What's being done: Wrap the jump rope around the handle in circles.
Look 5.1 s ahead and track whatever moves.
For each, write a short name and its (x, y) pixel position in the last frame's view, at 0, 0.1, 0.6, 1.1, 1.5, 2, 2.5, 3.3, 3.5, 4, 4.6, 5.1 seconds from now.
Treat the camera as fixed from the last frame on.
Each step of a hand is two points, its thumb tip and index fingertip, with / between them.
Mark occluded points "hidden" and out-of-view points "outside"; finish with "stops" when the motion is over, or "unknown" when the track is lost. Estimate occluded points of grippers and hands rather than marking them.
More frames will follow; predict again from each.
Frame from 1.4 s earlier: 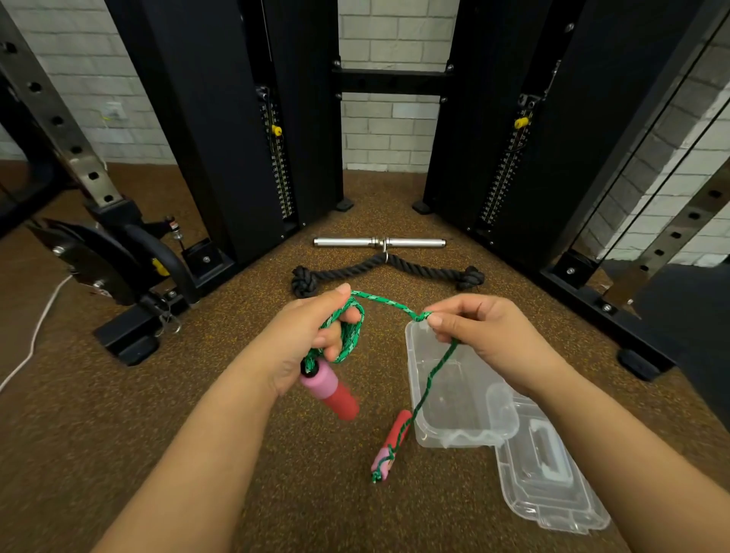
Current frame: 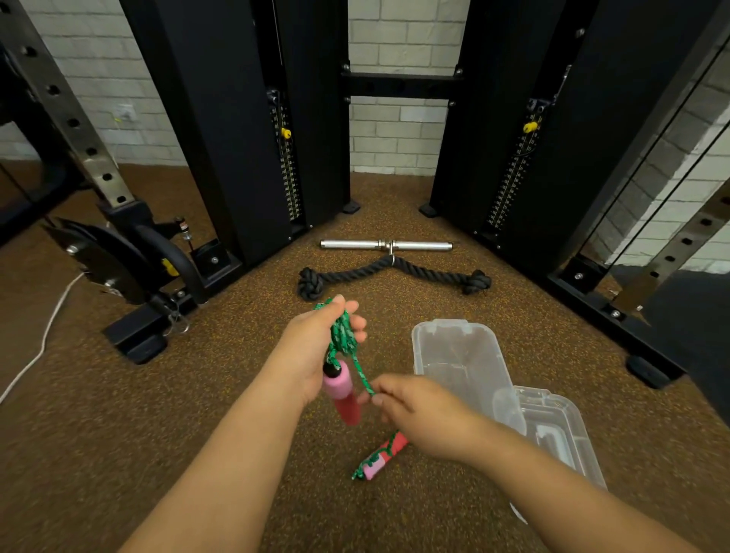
green jump rope with pink-red handles: (343, 353) (343, 350) (385, 386) (354, 326) (362, 350) (381, 366) (364, 347) (333, 339) (330, 335) (386, 353) (390, 385) (391, 365)
left hand: (346, 297)/(365, 306) (345, 298)/(376, 314) (409, 331)/(413, 364) (342, 279)/(372, 278) (357, 295)/(379, 324) (390, 306)/(388, 344) (350, 270)/(359, 306) (295, 278)/(324, 277) (305, 273)/(359, 297) (386, 285)/(393, 371) (414, 311)/(389, 349) (394, 333)/(396, 317)
right hand: (371, 393)/(361, 402) (362, 395)/(354, 408) (418, 310)/(413, 341) (397, 364)/(378, 368) (388, 352)/(377, 368) (415, 315)/(405, 342) (413, 337)/(387, 355) (382, 376)/(363, 381) (357, 383)/(356, 393) (402, 335)/(398, 317) (376, 351)/(366, 322) (400, 331)/(390, 298)

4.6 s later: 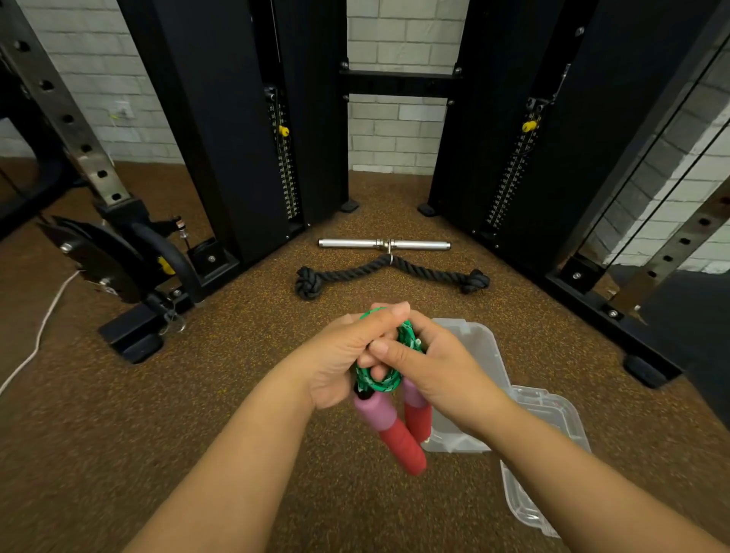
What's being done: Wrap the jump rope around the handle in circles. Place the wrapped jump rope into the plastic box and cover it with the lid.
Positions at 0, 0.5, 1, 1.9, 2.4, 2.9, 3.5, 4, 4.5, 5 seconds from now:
green jump rope with pink-red handles: (388, 385) (389, 364) (392, 359) (444, 344) (479, 337) (471, 354) (443, 378) (437, 382) (447, 389) (447, 389)
left hand: (412, 310)/(387, 349) (391, 333)/(393, 316) (393, 319)/(404, 299) (456, 365)/(451, 342) (463, 376)/(468, 370) (499, 403)/(486, 395) (451, 404)/(435, 388) (465, 447)/(449, 418) (513, 400)/(519, 377) (533, 507)/(541, 465)
right hand: (373, 351)/(363, 321) (398, 330)/(387, 297) (388, 327)/(388, 300) (431, 308)/(424, 295) (473, 313)/(470, 317) (458, 331)/(457, 320) (435, 366)/(435, 366) (448, 390)/(458, 361) (534, 371)/(525, 354) (583, 487)/(602, 480)

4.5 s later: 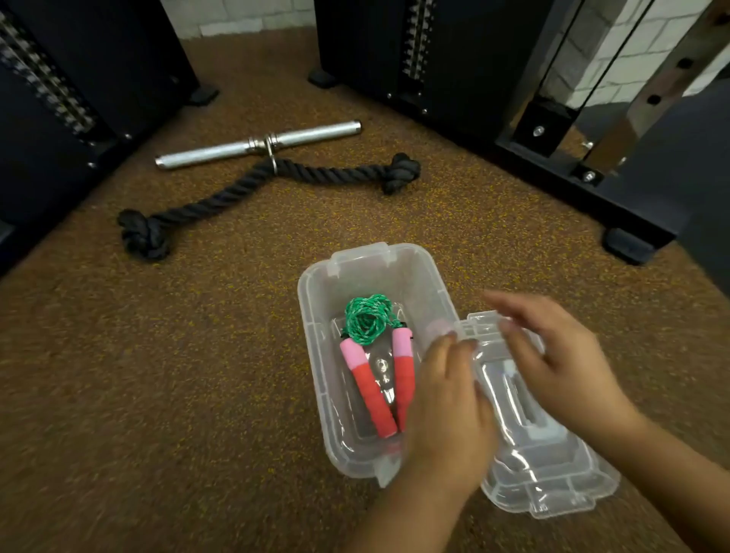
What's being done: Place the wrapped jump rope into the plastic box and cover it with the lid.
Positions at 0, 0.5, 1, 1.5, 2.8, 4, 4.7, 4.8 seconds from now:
clear plastic box lid: (527, 416) (528, 405) (548, 401) (581, 392) (385, 327) (390, 353) stops
left hand: (473, 379)/(477, 329) (517, 498)/(519, 429) (635, 496)/(553, 456) (642, 464)/(619, 439) (342, 391)/(326, 363) (349, 428)/(346, 414) (459, 532)/(389, 407) (453, 547)/(387, 408)
right hand: (502, 320)/(483, 292) (576, 438)/(595, 414) (618, 426)/(606, 433) (658, 480)/(632, 437) (472, 386)/(467, 354) (484, 392)/(468, 392) (484, 412)/(455, 428) (474, 426)/(456, 436)

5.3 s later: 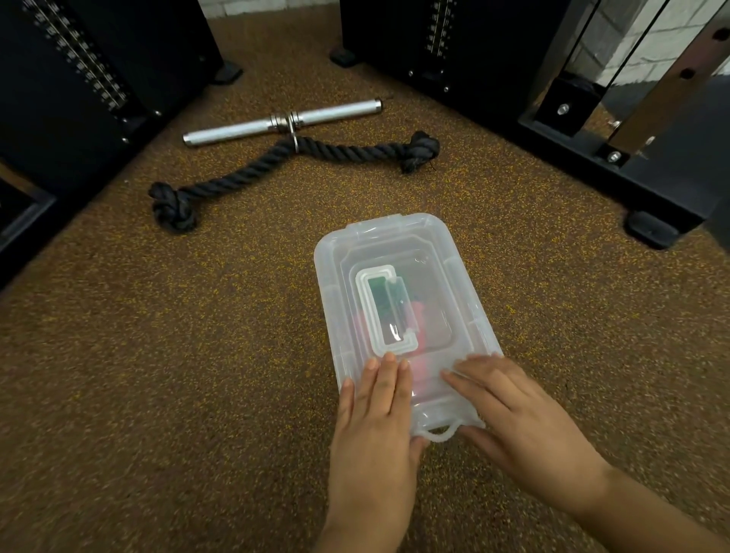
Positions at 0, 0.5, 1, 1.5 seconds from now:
left hand: (428, 473)/(408, 378) (433, 416)/(412, 352) (395, 259)/(367, 223) (395, 246)/(362, 209)
right hand: (457, 431)/(444, 375) (446, 403)/(434, 380) (422, 206)/(425, 215) (385, 217)/(382, 207)

